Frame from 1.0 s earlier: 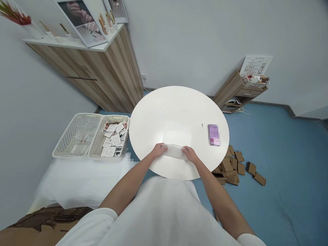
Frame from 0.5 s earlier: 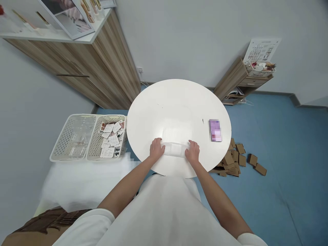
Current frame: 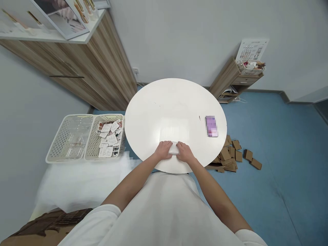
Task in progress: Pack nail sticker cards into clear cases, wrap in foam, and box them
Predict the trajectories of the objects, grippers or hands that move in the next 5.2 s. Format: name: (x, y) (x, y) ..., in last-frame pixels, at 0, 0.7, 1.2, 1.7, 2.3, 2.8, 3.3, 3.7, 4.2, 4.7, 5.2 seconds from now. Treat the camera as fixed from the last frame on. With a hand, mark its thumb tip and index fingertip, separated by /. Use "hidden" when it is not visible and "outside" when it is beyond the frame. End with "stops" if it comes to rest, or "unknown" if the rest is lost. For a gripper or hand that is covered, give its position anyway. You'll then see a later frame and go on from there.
white foam-wrapped card case: (174, 147) (172, 149) (172, 146) (176, 146) (174, 146) (172, 146) (169, 147) (171, 148) (172, 148) (173, 147) (170, 156)
left hand: (171, 155)/(173, 146) (166, 151)/(166, 149) (160, 147)/(158, 148) (171, 154)/(173, 147) (171, 153)/(174, 149) (176, 158)/(179, 148) (165, 152)/(158, 147) (166, 149)/(165, 150) (173, 158)/(175, 156) (171, 157)/(175, 152) (168, 166)/(173, 156)
right hand: (179, 155)/(176, 147) (179, 149)/(178, 149) (183, 143)/(183, 141) (185, 148)/(190, 141) (184, 146)/(185, 145) (180, 148)/(178, 144) (177, 153)/(174, 147) (177, 153)/(174, 147) (174, 150)/(174, 150) (176, 152)/(174, 147) (174, 164)/(170, 156)

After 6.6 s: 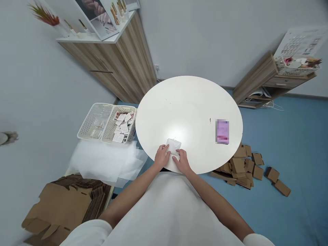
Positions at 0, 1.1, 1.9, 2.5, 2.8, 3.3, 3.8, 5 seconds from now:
white foam-wrapped card case: (173, 147) (144, 125) stops
left hand: (169, 151)/(169, 145) (143, 137)/(139, 127) (144, 151)/(143, 143) (116, 179)/(117, 171) (84, 216)/(83, 206) (82, 228)/(79, 219) (79, 226)/(82, 220) (64, 233)/(71, 228)
right hand: (175, 157)/(177, 150) (144, 134)/(149, 126) (149, 151)/(148, 141) (128, 173)/(120, 171) (105, 187)/(97, 187) (93, 192)/(93, 192) (75, 205)/(76, 198) (94, 218)/(90, 210)

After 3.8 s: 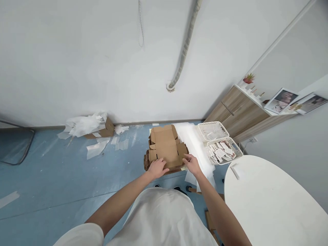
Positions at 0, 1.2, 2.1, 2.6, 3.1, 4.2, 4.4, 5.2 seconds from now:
brown cardboard mailer box: (167, 149) (167, 150) (185, 152) (239, 186) (269, 231) (264, 227) stops
left hand: (168, 168)/(166, 165) (164, 161)/(164, 162) (179, 170)/(176, 159) (217, 181)/(217, 176) (246, 208)/(246, 205) (241, 223)/(248, 225) (242, 222)/(252, 221) (247, 224)/(262, 218)
right hand: (184, 159)/(182, 154) (173, 175)/(172, 167) (205, 164)/(202, 161) unknown

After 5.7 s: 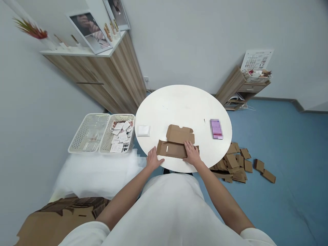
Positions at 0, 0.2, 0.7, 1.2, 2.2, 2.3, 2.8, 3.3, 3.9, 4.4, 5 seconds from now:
brown cardboard mailer box: (177, 143) (176, 144) (176, 148) (175, 148) (176, 148) (176, 148) (180, 147) (180, 148) (184, 140) (183, 137) (185, 133)
left hand: (164, 159)/(156, 146) (162, 155)/(156, 147) (164, 154)/(164, 151) (162, 151)/(162, 153) (167, 166)/(167, 145) (167, 167)/(167, 145) (175, 168)/(171, 145) (178, 170)/(171, 146) (183, 156)/(173, 139) (183, 154)/(173, 142) (157, 144)/(151, 140)
right hand: (184, 159)/(184, 143) (182, 162)/(182, 144) (178, 169)/(179, 148) (178, 171)/(178, 151) (178, 168)/(179, 154) (181, 164)/(186, 151) (192, 155)/(193, 151) (191, 155)/(193, 155) (195, 148)/(195, 145) (195, 147)/(196, 142) (182, 141)/(188, 133)

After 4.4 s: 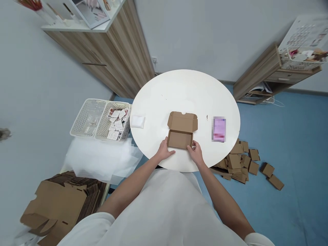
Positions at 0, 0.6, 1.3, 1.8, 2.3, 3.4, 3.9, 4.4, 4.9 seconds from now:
white foam-wrapped card case: (138, 121) (138, 121) (141, 125) (157, 130) (180, 139) (179, 140) (179, 140) hidden hidden
brown cardboard mailer box: (181, 132) (181, 129) (182, 131) (182, 131) (182, 131) (183, 131) (180, 140) (179, 145) (178, 144)
left hand: (175, 152)/(167, 136) (149, 138)/(145, 132) (138, 129)/(138, 124) (151, 133)/(152, 128) (174, 145)/(176, 137) (167, 121)/(174, 123) (162, 128)/(170, 131) (170, 146)/(171, 138) (171, 154)/(168, 140)
right hand: (189, 146)/(193, 140) (173, 140)/(182, 132) (141, 130)/(145, 125) (160, 136)/(162, 131) (181, 148)/(182, 140) (205, 129)/(194, 127) (201, 138)/(193, 134) (191, 152)/(191, 144) (186, 158)/(189, 148)

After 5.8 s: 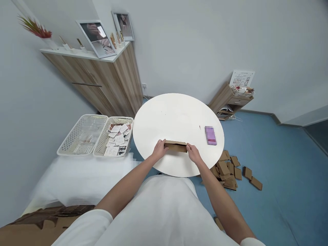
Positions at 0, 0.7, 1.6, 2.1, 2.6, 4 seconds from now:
brown cardboard mailer box: (176, 146) (177, 143) (175, 145) (174, 145) (174, 147) (210, 163)
left hand: (168, 148)/(167, 141) (168, 144)/(168, 138) (166, 139)/(166, 143) (165, 140)/(164, 137) (165, 146)/(165, 142) (207, 165)/(200, 151)
right hand: (188, 145)/(186, 143) (188, 139)/(189, 146) (188, 141)/(186, 147) (186, 145)/(185, 142) (184, 149)/(185, 145) (221, 169)/(221, 164)

